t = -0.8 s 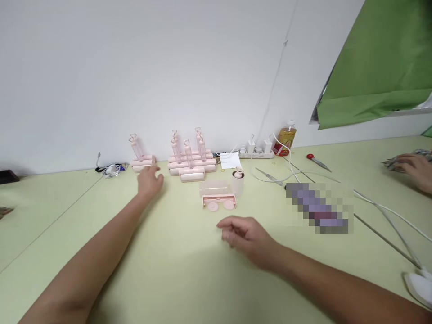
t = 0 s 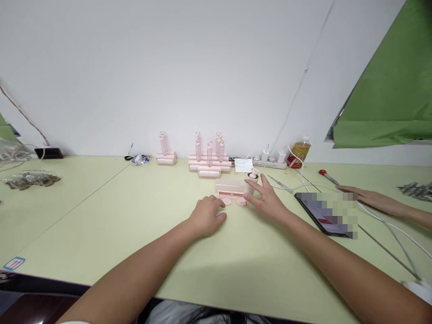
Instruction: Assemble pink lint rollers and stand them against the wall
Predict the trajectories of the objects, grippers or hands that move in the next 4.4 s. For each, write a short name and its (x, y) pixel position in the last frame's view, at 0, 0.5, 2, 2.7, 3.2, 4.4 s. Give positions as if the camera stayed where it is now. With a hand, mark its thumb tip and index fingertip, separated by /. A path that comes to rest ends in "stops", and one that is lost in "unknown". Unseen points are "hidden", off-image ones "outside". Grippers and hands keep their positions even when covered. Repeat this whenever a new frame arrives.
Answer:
white adhesive paper roll: (251, 184) (254, 177) (221, 199) (223, 202) (217, 195) (218, 195)
pink hanging loop plug: (254, 173) hidden (253, 170) (262, 164) hidden hidden
left hand: (224, 214)/(225, 208) (225, 213)/(226, 209) (226, 208)/(221, 197) (228, 211)/(224, 199) (224, 202)/(217, 193) (226, 202)/(217, 194)
right hand: (245, 195)/(246, 181) (247, 191)/(246, 176) (256, 179)/(253, 170) (260, 168)/(258, 159) unknown

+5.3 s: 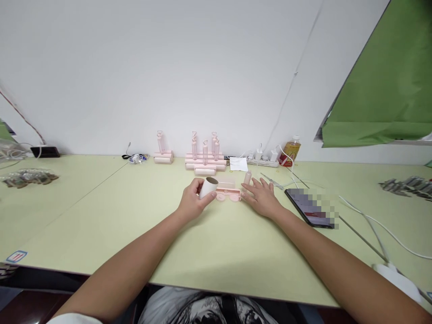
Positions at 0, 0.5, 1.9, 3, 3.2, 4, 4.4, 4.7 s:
white adhesive paper roll: (208, 188) (208, 188) (212, 193) (219, 205) (219, 203) (207, 200) (211, 199) (209, 194)
round pink end cap: (235, 197) hidden (236, 210) (229, 200) (229, 199) (203, 186) hidden hidden
round pink end cap: (221, 197) (221, 197) (221, 197) hidden hidden hidden (229, 210) (233, 213)
left hand: (215, 193)/(208, 187) (215, 193)/(208, 187) (218, 198)/(211, 191) (227, 215)/(224, 203) (226, 211)/(224, 199) (209, 187)/(203, 184) (204, 181)/(196, 189) (201, 180)/(196, 186)
right hand: (242, 193)/(242, 185) (233, 203)/(236, 203) (237, 213)/(235, 214) (229, 206)/(230, 204) (230, 206)/(230, 201) (224, 213)/(221, 207) (229, 212)/(225, 209) (235, 214)/(230, 210)

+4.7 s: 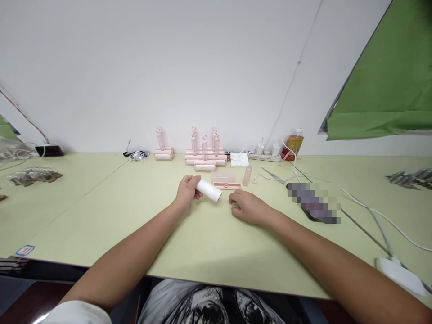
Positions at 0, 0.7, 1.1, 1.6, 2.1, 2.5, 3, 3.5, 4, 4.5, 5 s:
white adhesive paper roll: (209, 190) (209, 190) (212, 192) (223, 197) (225, 198) (224, 199) (224, 202) (223, 196) (209, 186) (203, 188) (206, 192)
round pink end cap: (233, 208) (244, 217) (242, 198) (238, 203) (241, 200) (239, 195) (236, 191) (232, 188) (212, 174) hidden hidden
pink roller frame: (227, 186) (227, 186) (227, 186) (227, 186) (227, 186) (227, 186) (227, 186) (227, 186) (228, 185) (224, 197) (224, 207)
left hand: (201, 176)/(196, 181) (200, 176)/(197, 180) (204, 180)/(200, 183) (215, 189)/(210, 187) (220, 195)/(215, 191) (227, 209)/(224, 201) (231, 212)/(226, 206) (227, 208)/(226, 196) (214, 198)/(208, 172) (208, 187)/(204, 173) (210, 187)/(209, 179)
right hand: (235, 209)/(231, 206) (246, 223)/(247, 220) (235, 203)/(238, 200) (240, 182)/(222, 192) (243, 179)/(221, 184) (245, 184)/(231, 178) (227, 208)/(228, 179) (231, 206)/(239, 174) (240, 191)/(237, 184) (241, 199)/(238, 201) (238, 204)/(233, 206)

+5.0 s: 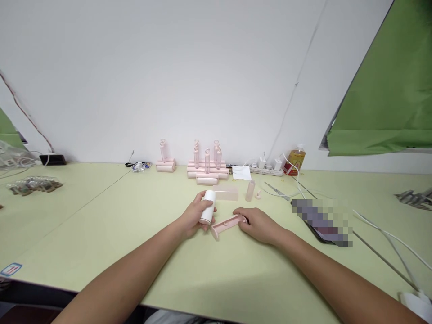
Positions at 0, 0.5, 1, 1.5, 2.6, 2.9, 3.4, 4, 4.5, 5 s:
white adhesive paper roll: (208, 207) (210, 208) (215, 210) (221, 217) (227, 224) (227, 225) (228, 221) (226, 215) (212, 203) (210, 205)
round pink end cap: (205, 222) (207, 222) (212, 229) hidden hidden hidden hidden hidden hidden hidden
pink roller frame: (227, 225) (230, 235) (227, 234) (229, 234) (239, 224) (239, 224) (239, 219) (236, 215) (222, 203) (217, 211)
left hand: (213, 202)/(211, 193) (215, 204)/(212, 194) (221, 207)/(216, 192) (228, 217)/(226, 199) (235, 232)/(241, 214) (235, 235)/(234, 221) (238, 234)/(229, 219) (232, 223)/(226, 213) (221, 210)/(215, 202) (217, 205)/(212, 198)
right hand: (242, 221)/(236, 223) (236, 217)/(238, 222) (232, 216)/(237, 219) (233, 213)/(231, 221) (231, 227)/(234, 224) (230, 228)/(232, 223) (232, 222)/(234, 219) (230, 220)/(229, 207) (246, 200)/(246, 190) (242, 204)/(244, 195)

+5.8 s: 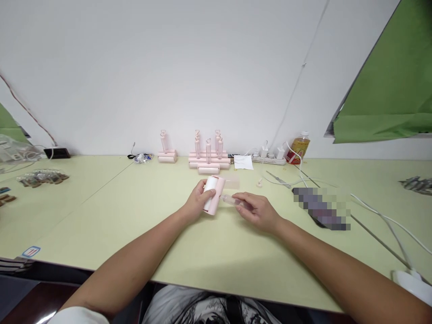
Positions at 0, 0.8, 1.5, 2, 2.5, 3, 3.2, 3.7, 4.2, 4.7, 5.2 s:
white adhesive paper roll: (210, 192) (209, 191) (210, 192) (213, 195) (214, 191) (211, 211) (212, 214) (219, 191) (218, 193) (219, 194) (216, 191)
pink roller frame: (217, 195) (216, 195) (218, 197) (220, 200) (223, 193) (219, 214) (222, 215) (228, 196) (226, 198) (227, 200) (221, 193)
translucent pink handle: (234, 201) (233, 201) (234, 205) (236, 209) (232, 207) (233, 217) (235, 217) (243, 201) (240, 202) (240, 205) (237, 211)
translucent roller cover: (229, 183) (229, 183) (229, 183) (229, 183) (229, 183) (229, 183) (228, 181) (206, 170) (211, 185) (218, 193) (215, 191)
left hand: (215, 189)/(214, 185) (214, 189)/(213, 184) (216, 192)/(214, 183) (221, 196)/(218, 186) (224, 198)/(220, 180) (217, 171)/(223, 177) (228, 184)/(231, 180) (206, 170)/(205, 163) (209, 186)/(209, 175) (221, 200)/(219, 181) (231, 214)/(228, 204)
right hand: (239, 207)/(231, 198) (237, 205)/(230, 199) (236, 202)/(228, 201) (235, 204)/(228, 203) (229, 207)/(223, 201) (233, 214)/(225, 216) (235, 217)/(229, 218) (240, 200)/(234, 203) (235, 201)/(233, 204) (235, 203)/(231, 204) (235, 203)/(229, 205)

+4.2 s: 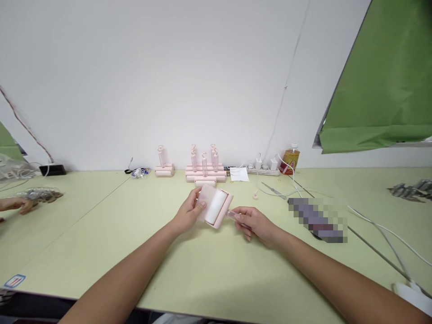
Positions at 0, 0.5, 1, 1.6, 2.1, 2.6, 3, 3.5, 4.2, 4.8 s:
pink roller frame: (223, 212) (224, 214) (218, 206) (201, 221) (195, 238) (190, 244) hidden hidden (187, 218) (186, 217)
translucent pink handle: (236, 216) (236, 220) (234, 226) (218, 213) (218, 217) (216, 220) (215, 226) (219, 233) stops
pink hanging loop plug: (256, 195) (256, 195) (256, 195) (245, 205) (234, 215) (232, 220) (231, 225) (228, 233) (223, 237) (224, 235)
translucent roller cover: (207, 200) (214, 208) (211, 205) (197, 227) (189, 238) (185, 244) (184, 233) (184, 220) (176, 222) (175, 221)
left hand: (205, 200)/(206, 189) (218, 215)/(216, 195) (228, 229)/(226, 218) (217, 220)/(208, 218) (218, 228)/(208, 227) (216, 232)/(208, 230) (214, 235)/(207, 233) (214, 238)/(214, 238) stops
right hand: (232, 215)/(230, 218) (232, 217)/(229, 218) (232, 217)/(226, 220) (252, 201)/(247, 201) (233, 216)/(234, 215) (231, 222)/(236, 230) (231, 227)/(235, 230) (226, 238)/(235, 247) (222, 240)/(227, 249) (221, 239)/(229, 249)

